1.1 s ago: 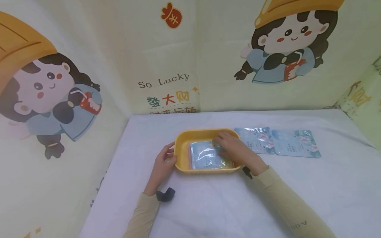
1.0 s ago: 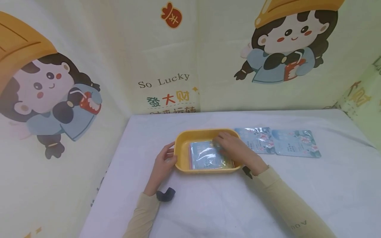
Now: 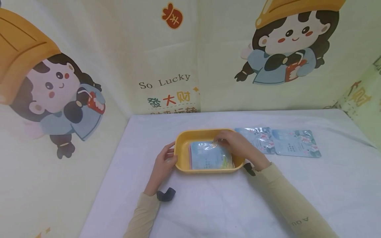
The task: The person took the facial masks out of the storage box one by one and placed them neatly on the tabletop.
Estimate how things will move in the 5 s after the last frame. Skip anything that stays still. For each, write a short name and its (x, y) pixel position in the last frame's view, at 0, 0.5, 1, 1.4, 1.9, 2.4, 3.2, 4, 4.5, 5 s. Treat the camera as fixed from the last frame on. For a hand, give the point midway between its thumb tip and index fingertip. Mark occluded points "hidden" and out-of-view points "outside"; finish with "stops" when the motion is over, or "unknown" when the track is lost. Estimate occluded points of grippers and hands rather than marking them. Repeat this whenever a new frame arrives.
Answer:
light blue facial mask packet with yellow flowers: (211, 155) (211, 154) (214, 152) (218, 150) (220, 145) (227, 141) (242, 140) (256, 143) (264, 142) (272, 143)
right hand: (217, 144) (218, 143) (221, 140) (225, 138) (230, 133) (238, 128) (253, 128) (269, 130) (277, 130) (285, 131)

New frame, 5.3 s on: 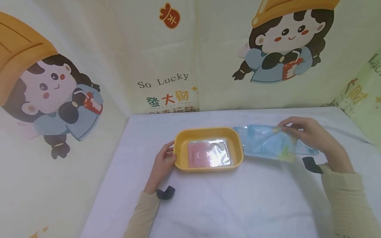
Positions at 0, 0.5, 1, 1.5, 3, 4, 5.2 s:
light blue facial mask packet with yellow flowers: (271, 143) (271, 147) (268, 151) (265, 155) (263, 164) stops
right hand: (284, 130) (282, 134) (278, 138) (274, 143) (267, 152) (268, 153) (247, 142)

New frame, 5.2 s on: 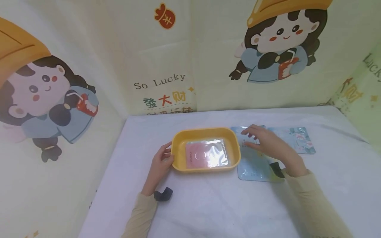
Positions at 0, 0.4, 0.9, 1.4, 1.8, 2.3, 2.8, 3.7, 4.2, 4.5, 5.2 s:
right hand: (244, 142) (234, 140) (223, 142) (216, 146) (213, 149) (211, 154) (212, 156) (212, 146) (211, 142) (211, 142) (216, 140)

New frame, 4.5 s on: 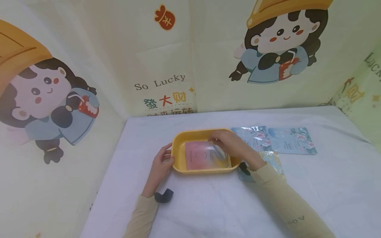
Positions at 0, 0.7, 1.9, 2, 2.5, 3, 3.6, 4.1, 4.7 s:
pink and silver facial mask packet: (207, 155) (210, 153) (218, 143) (220, 142) (228, 141) (237, 142) (247, 143) (255, 142) (267, 142)
right hand: (211, 143) (215, 140) (227, 130) (229, 129) (239, 128) (248, 129) (257, 130) (267, 129) (279, 130)

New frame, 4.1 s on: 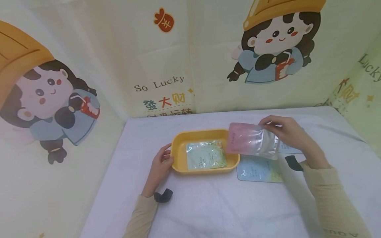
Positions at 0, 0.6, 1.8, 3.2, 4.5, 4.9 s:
pink and silver facial mask packet: (253, 140) (265, 140) (285, 151) (299, 162) (305, 166) (307, 166)
right hand: (264, 128) (276, 129) (295, 138) (308, 148) (308, 154) (310, 153)

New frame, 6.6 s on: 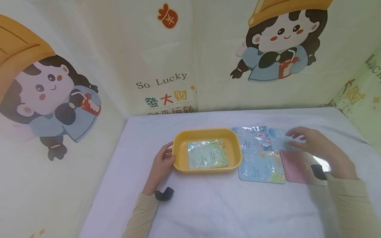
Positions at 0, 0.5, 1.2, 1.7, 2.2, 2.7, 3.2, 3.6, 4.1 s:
right hand: (289, 141) (277, 137) (256, 135) (244, 138) (231, 140) (220, 143) (216, 148) (214, 148) (213, 149)

